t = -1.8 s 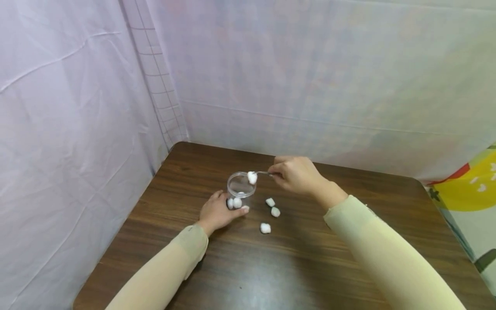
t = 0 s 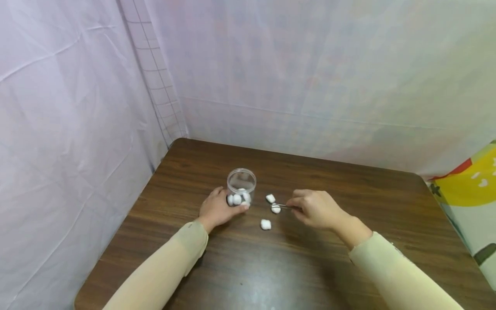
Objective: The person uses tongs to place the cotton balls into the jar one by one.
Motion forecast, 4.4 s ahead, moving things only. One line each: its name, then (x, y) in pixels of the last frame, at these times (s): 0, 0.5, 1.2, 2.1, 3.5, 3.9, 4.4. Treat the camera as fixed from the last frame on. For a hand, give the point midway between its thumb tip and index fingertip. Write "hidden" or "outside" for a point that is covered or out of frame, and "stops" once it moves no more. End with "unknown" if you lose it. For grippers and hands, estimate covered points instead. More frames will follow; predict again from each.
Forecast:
metal tweezers: (281, 206) (279, 221) (276, 223) (277, 224) (289, 203) (283, 184) (265, 174)
white cotton ball: (266, 225) (266, 225) (266, 225) (266, 224) (278, 204) (271, 185) (253, 175)
right hand: (296, 207) (294, 221) (292, 224) (291, 224) (304, 204) (297, 186) (280, 176)

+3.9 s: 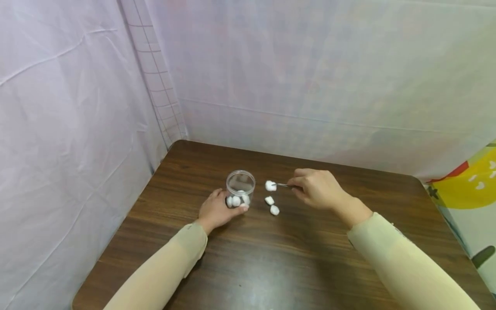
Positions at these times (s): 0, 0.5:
metal tweezers: (282, 185) (264, 176)
white cotton ball: (270, 186) (252, 177)
right hand: (296, 187) (279, 177)

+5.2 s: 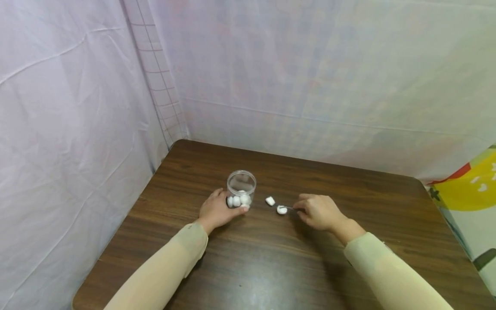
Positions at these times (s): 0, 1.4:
metal tweezers: (291, 208) (271, 172)
white cotton ball: (281, 209) (262, 175)
right hand: (302, 209) (285, 175)

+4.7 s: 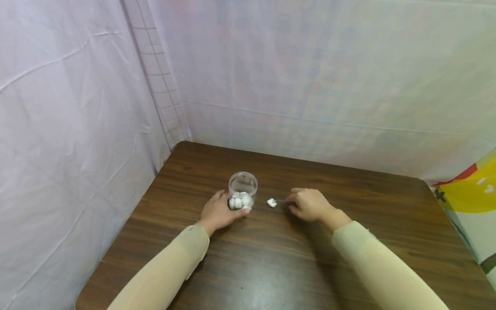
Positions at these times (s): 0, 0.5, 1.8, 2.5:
metal tweezers: (282, 201) (282, 202) (286, 183) (261, 178)
white cotton ball: (271, 202) (272, 202) (275, 184) (250, 180)
right hand: (294, 203) (294, 203) (300, 186) (277, 180)

